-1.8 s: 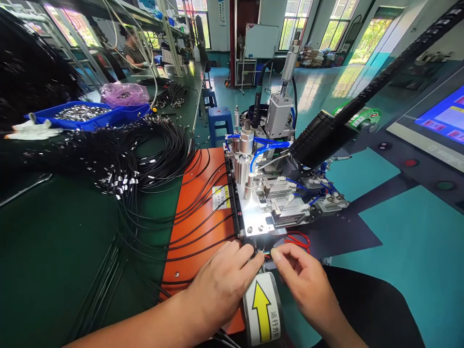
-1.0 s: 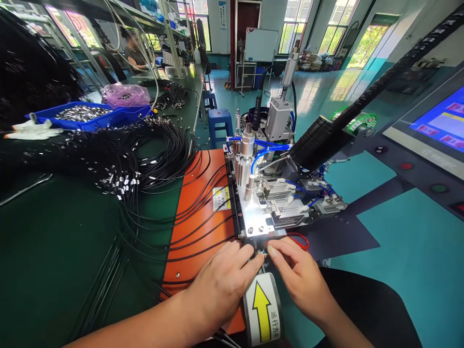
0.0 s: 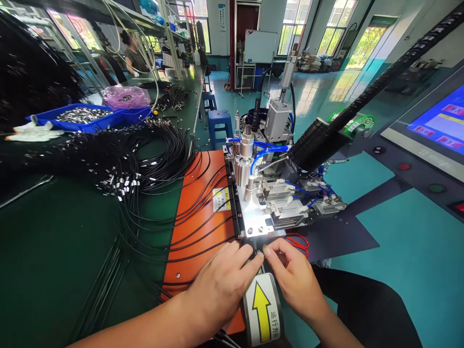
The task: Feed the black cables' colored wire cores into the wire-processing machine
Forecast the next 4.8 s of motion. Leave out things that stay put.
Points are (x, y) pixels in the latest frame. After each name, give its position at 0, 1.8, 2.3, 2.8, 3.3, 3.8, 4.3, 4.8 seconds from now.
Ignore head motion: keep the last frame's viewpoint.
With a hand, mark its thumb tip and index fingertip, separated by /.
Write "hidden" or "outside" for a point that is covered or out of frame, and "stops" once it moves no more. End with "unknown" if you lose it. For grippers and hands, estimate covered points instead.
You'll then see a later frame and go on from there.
black cable with colored wire cores: (262, 253) (216, 262) stops
black cable with colored wire cores: hidden hidden (273, 308) (270, 286) (272, 280) (271, 285) (268, 277) (263, 267)
black cable with colored wire cores: hidden hidden (270, 329) outside outside outside outside (251, 347)

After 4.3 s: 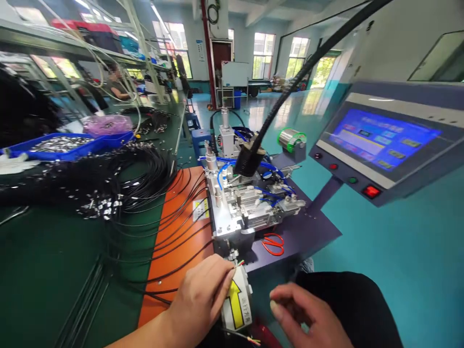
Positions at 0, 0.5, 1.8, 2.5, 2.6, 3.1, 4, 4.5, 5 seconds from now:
black cable with colored wire cores: (243, 336) (222, 325) (221, 326) (225, 328) (225, 328) (224, 328) (219, 325) (228, 327) (229, 329)
left hand: (230, 275)/(235, 277) (230, 267)/(233, 272) (228, 267)/(234, 269) (228, 268)/(229, 281) (228, 269)/(229, 281) (228, 271)/(233, 279) (227, 270)/(230, 282) (231, 267)/(233, 276) (230, 265)/(231, 276)
right hand: (269, 293)/(264, 294) (241, 265)/(238, 265) (234, 258)/(237, 268) (235, 260)/(239, 272) (235, 261)/(241, 273) (235, 261)/(240, 272) (236, 260)/(238, 271) (242, 261)/(245, 267) (240, 248)/(244, 262)

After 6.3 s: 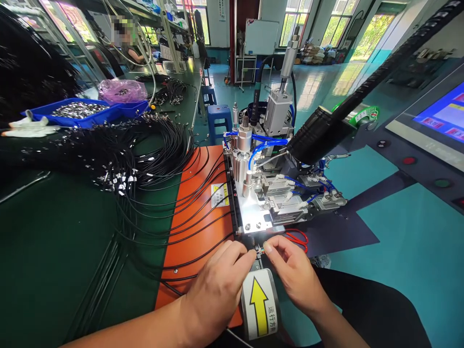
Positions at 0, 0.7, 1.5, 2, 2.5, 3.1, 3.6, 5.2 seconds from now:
black cable with colored wire cores: (258, 252) (258, 251) (258, 251) (258, 251) (258, 253) (258, 252) (257, 252) (249, 255)
left hand: (246, 267)/(259, 263) (243, 264)/(257, 265) (244, 264)/(256, 267) (245, 268)/(255, 269) (245, 269)/(255, 266) (248, 264)/(258, 262) (248, 264)/(259, 259) (235, 265)/(241, 272)
right hand: (265, 244)/(266, 258) (265, 244)/(265, 257) (265, 246)/(265, 258) (264, 244)/(264, 257) (269, 253)/(268, 263) (268, 246)/(261, 253) (268, 249)/(266, 258) (267, 244)/(266, 258)

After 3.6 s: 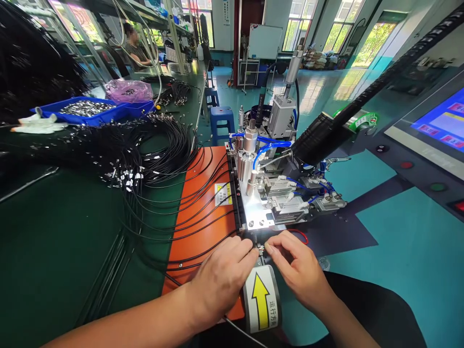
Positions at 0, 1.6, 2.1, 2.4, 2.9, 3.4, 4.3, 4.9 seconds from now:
black cable with colored wire cores: (260, 248) (252, 251) (251, 252) (252, 252) (212, 242) stops
black cable with colored wire cores: (246, 335) (247, 333) (248, 337) (257, 337) (274, 278) (265, 259) stops
left hand: (251, 260)/(261, 256) (239, 260)/(243, 268) (234, 271)/(245, 260) (240, 276)/(254, 256) (264, 287)/(273, 286) (256, 266)/(257, 276) (254, 264)/(253, 276) (254, 266)/(253, 278)
right hand: (271, 246)/(267, 255) (269, 242)/(267, 256) (279, 264)/(278, 276) unknown

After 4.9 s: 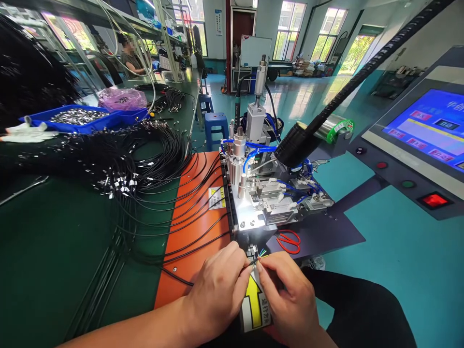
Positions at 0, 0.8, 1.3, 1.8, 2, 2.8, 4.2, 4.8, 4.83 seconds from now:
black cable with colored wire cores: (254, 261) (252, 258) (253, 251) stops
left hand: (247, 266)/(246, 278) (248, 264)/(245, 277) (246, 258)/(250, 265) (246, 258)/(255, 256) stops
right hand: (263, 268)/(256, 272) (265, 248)/(264, 261) (263, 241)/(265, 257) (262, 242)/(261, 255) (262, 243)/(261, 255) (263, 243)/(263, 257) (264, 247)/(264, 261) (263, 246)/(259, 252) (263, 246)/(259, 253)

